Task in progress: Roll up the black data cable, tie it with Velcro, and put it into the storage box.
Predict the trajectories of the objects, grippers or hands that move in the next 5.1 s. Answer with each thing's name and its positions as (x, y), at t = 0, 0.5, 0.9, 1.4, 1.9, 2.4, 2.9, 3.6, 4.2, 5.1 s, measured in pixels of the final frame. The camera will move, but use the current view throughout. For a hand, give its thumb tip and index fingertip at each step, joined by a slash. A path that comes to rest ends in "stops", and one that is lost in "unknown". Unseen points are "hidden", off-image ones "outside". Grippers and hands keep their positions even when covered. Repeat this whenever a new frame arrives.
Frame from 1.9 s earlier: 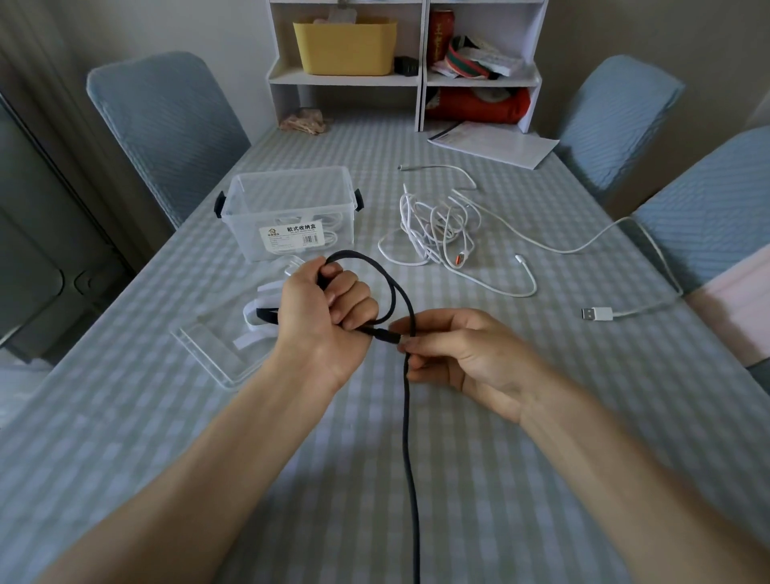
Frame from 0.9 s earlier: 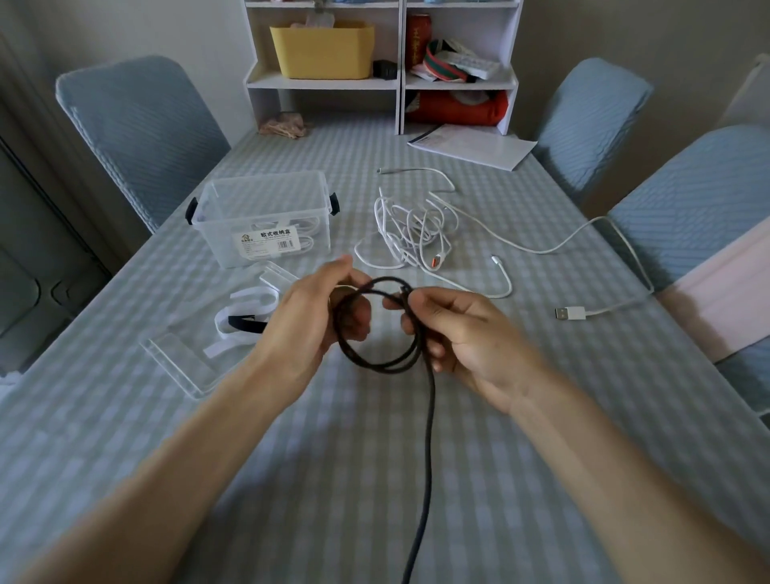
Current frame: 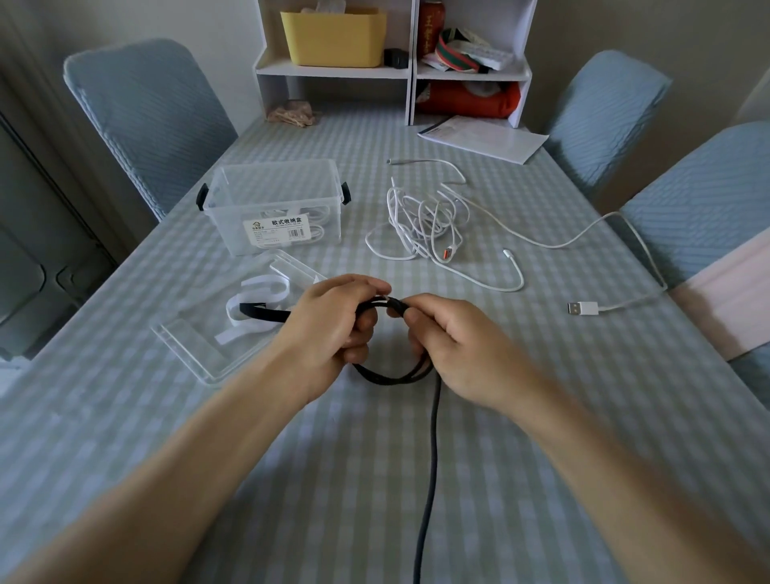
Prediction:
black data cable: (397, 343) (401, 327) (399, 331) (408, 322) (416, 333) (419, 342) (405, 315) (396, 312) (399, 323) (405, 319)
left hand: (371, 291)/(389, 293) (380, 270)/(367, 290) (378, 272)/(401, 283) (386, 269)/(401, 291) (414, 284)/(377, 319) (419, 280)/(367, 318) (374, 258)/(343, 299) (370, 254)/(353, 300) (378, 260)/(369, 308) (378, 264)/(369, 310)
right hand: (405, 310)/(388, 322) (398, 323)/(388, 318) (419, 310)/(400, 315) (410, 317)/(431, 351) (406, 330)/(432, 351) (412, 310)/(417, 344) (408, 284)/(391, 316) (415, 293)/(395, 306) (407, 306)/(392, 326) (419, 286)/(409, 320)

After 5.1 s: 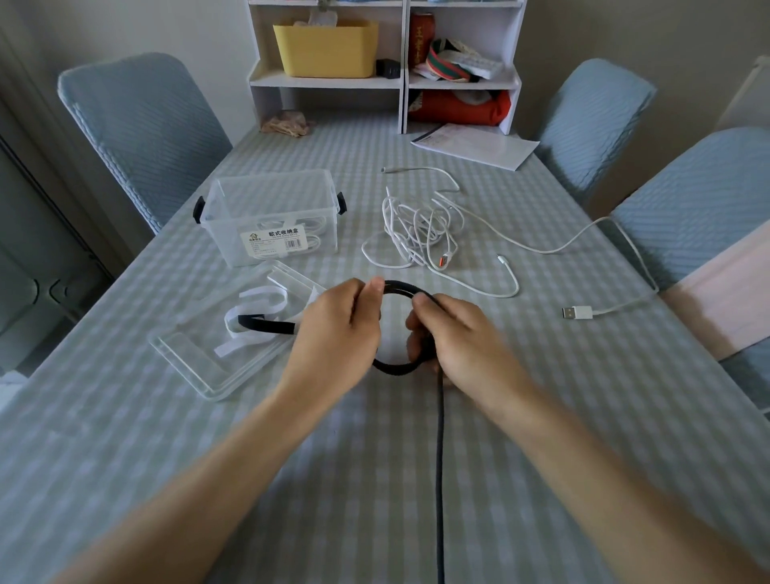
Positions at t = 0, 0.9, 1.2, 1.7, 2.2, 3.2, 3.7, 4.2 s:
black data cable: (403, 328) (402, 365) (401, 359) (395, 342) (398, 334) (389, 367) (389, 357) (392, 356)
left hand: (375, 274)/(367, 319) (400, 332)/(400, 301) (388, 320)/(357, 346) (366, 311)/(343, 341) (360, 305)/(337, 337) (379, 313)/(365, 324) (350, 318)/(351, 320) (376, 316)/(370, 324)
right hand: (416, 294)/(407, 328) (405, 338)/(433, 368) (409, 341)/(445, 363) (408, 355)/(441, 364) (444, 287)/(446, 319) (397, 325)/(379, 313) (402, 331)/(418, 361) (408, 330)/(435, 360)

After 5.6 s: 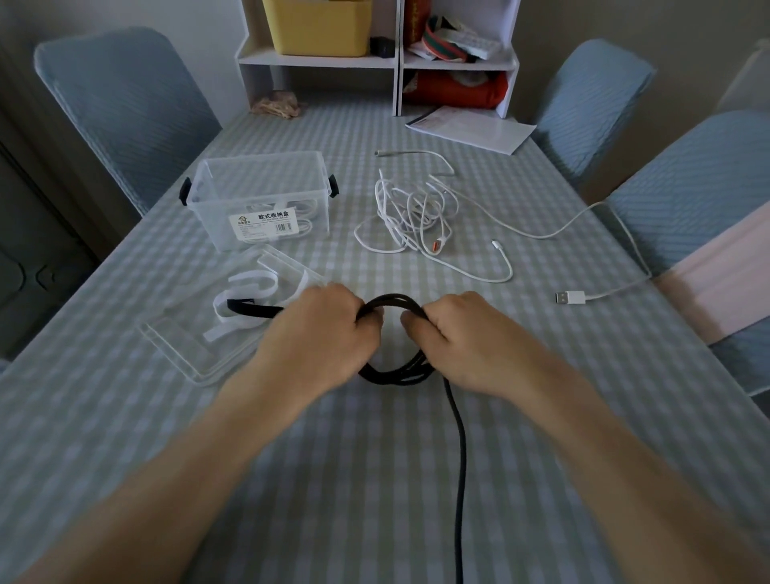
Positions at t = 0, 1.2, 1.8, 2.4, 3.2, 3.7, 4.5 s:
black data cable: (396, 340) (372, 300) (386, 304) (380, 332) (365, 299) (363, 296) (389, 315)
left hand: (376, 304)/(349, 339) (350, 267)/(338, 317) (377, 290)/(358, 318) (364, 282)/(339, 300) (321, 265)/(312, 300) (325, 261)/(315, 289) (359, 286)/(365, 308)
right hand: (401, 310)/(441, 351) (398, 295)/(400, 340) (406, 299)/(419, 331) (394, 315)/(415, 335) (392, 284)/(394, 323) (360, 306)/(376, 326) (414, 312)/(438, 333)

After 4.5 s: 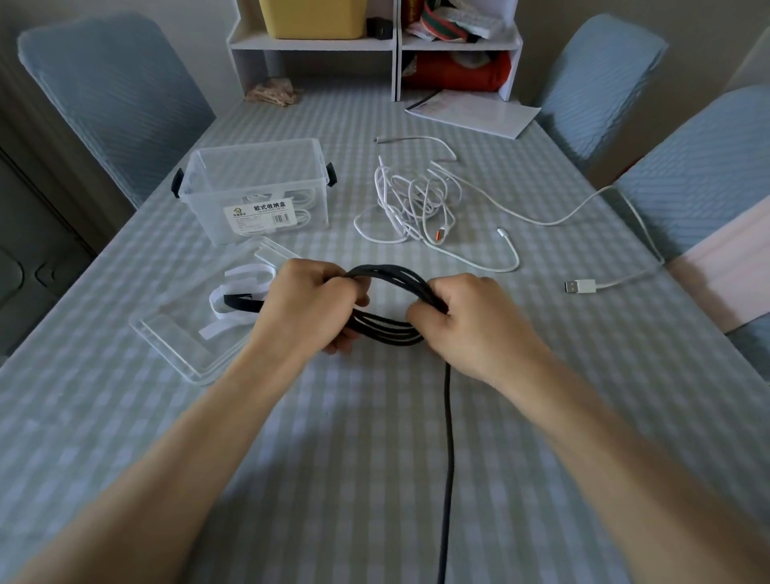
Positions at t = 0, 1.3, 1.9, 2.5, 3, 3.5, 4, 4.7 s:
black data cable: (391, 308) (396, 339) (370, 304) (365, 292) (396, 298) (373, 266) (285, 242) (344, 226)
left hand: (360, 279)/(366, 301) (367, 296)/(366, 299) (330, 286)/(342, 289) (330, 274)/(336, 291) (381, 281)/(382, 300) (331, 221)/(335, 242) (248, 219)/(255, 212) (321, 160)/(369, 168)
right hand: (417, 305)/(442, 327) (409, 317)/(442, 344) (371, 328)/(434, 354) (427, 260)/(432, 293) (403, 284)/(405, 318) (407, 264)/(427, 315) (480, 250)/(469, 251) (457, 291)/(452, 306)

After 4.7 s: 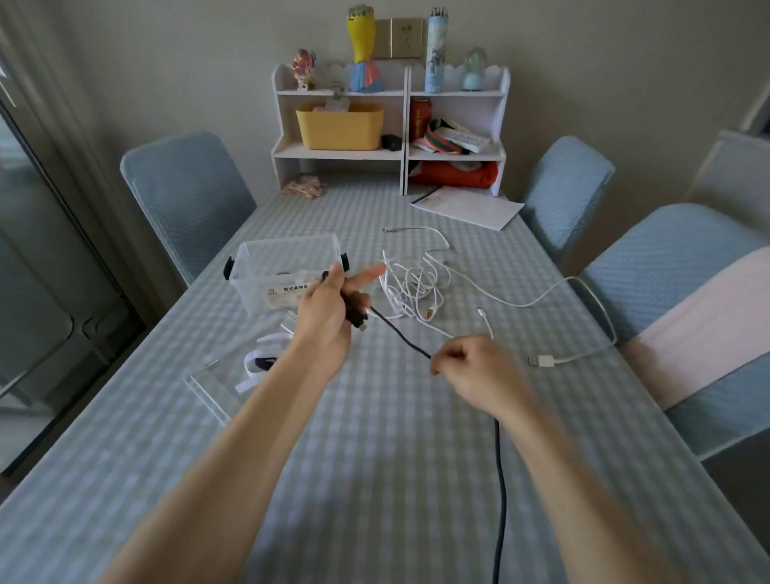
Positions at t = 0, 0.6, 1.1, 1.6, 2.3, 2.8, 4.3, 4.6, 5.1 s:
black data cable: (351, 311) (406, 346) (421, 361) (419, 368) (373, 335) (325, 314) (374, 354) (372, 348) (397, 364)
left hand: (338, 265)/(370, 273) (411, 330)/(409, 351) (412, 326)/(422, 347) (423, 335)/(405, 355) (352, 300)/(343, 320) (305, 277)/(334, 281) (377, 328)/(377, 334) (377, 309)/(383, 324) (413, 339)/(415, 370)
right hand: (437, 362)/(433, 374) (455, 316)/(446, 334) (433, 338)/(421, 330) (432, 353)/(425, 365) (421, 360)/(424, 380) (392, 386)/(386, 396) (421, 349)/(423, 368) (413, 383)/(418, 399) (429, 343)/(436, 351)

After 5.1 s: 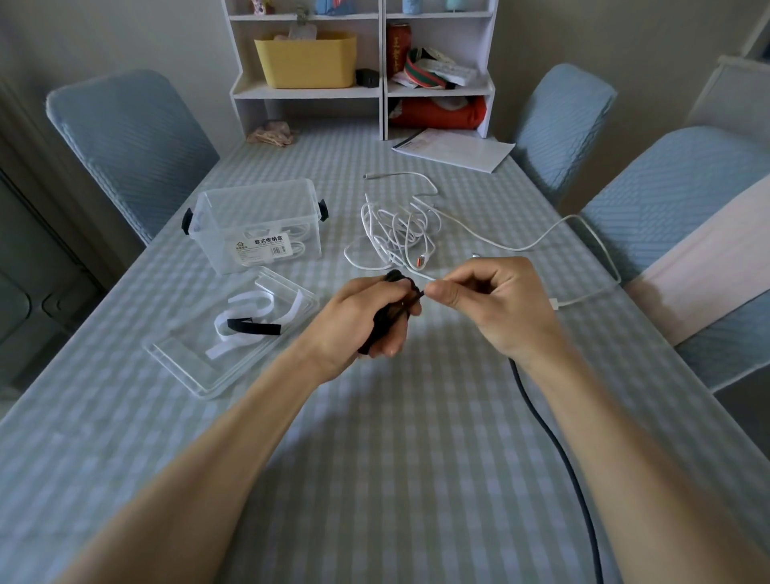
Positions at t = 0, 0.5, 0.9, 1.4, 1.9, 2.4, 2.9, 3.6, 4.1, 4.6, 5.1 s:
black data cable: (389, 313) (392, 303) (322, 281) (337, 268) (392, 317) (392, 322) (406, 331) (289, 285) (320, 280) (349, 306) (378, 317)
left hand: (406, 284)/(410, 319) (388, 264)/(383, 281) (310, 244)/(315, 245) (364, 272)/(374, 280) (415, 290)/(409, 319) (413, 290)/(410, 316) (420, 301)/(412, 331) (274, 265)/(266, 250) (298, 244)/(319, 243) (355, 272)/(360, 289) (392, 290)/(400, 321)
right hand: (425, 285)/(434, 295) (420, 288)/(421, 310) (379, 329)/(393, 348) (386, 335)/(413, 361) (439, 273)/(431, 276) (408, 321)/(405, 288) (428, 323)/(416, 321) (416, 292)/(412, 315) (367, 365)/(400, 376) (409, 284)/(400, 312) (428, 270)/(413, 297)

